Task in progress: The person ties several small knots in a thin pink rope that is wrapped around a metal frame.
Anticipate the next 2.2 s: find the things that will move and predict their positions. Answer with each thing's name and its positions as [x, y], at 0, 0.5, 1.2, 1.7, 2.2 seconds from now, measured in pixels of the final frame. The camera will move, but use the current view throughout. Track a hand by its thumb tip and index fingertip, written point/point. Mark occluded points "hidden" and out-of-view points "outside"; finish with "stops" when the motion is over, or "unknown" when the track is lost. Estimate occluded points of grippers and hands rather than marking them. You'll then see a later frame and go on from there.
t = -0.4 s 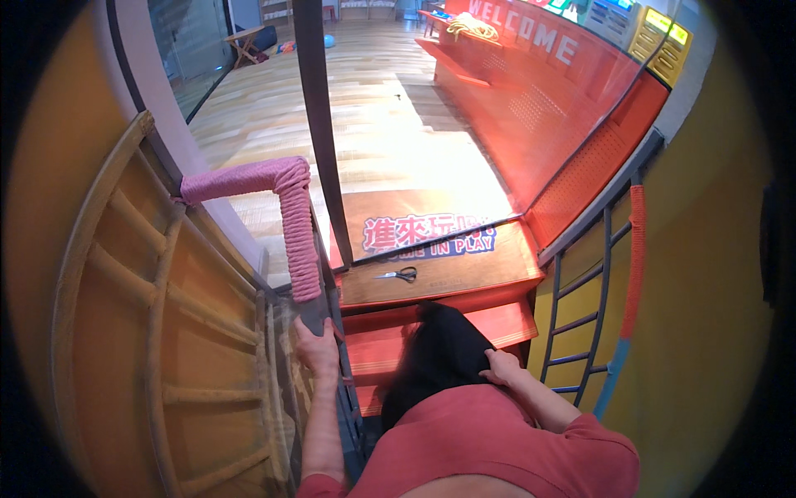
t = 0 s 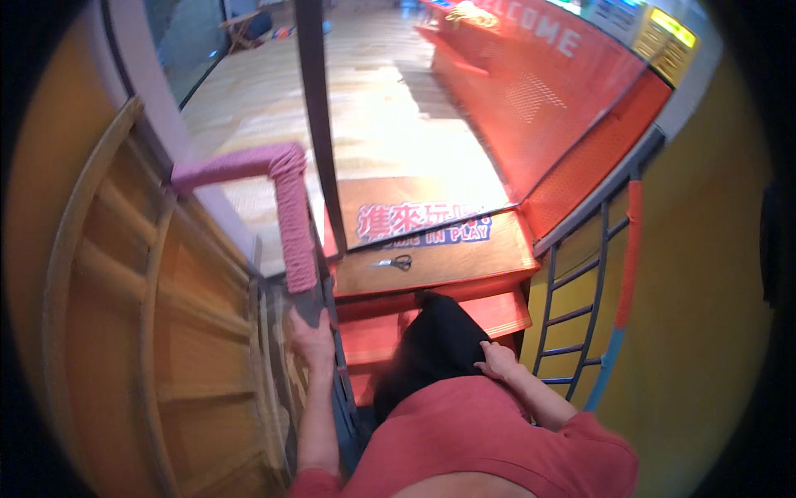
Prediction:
clear plastic door curtain with dark edging: [454, 106] [454, 106] [440, 143] [553, 125] [560, 115]
left hand: [326, 309]/[296, 302] [325, 310]/[292, 301] [295, 169]/[279, 166] [298, 175]/[299, 172] [378, 196]/[363, 200]
right hand: [477, 365]/[485, 344] [487, 322]/[493, 301] [372, 85]/[357, 56] [568, 109]/[568, 86] [566, 60]/[567, 45]

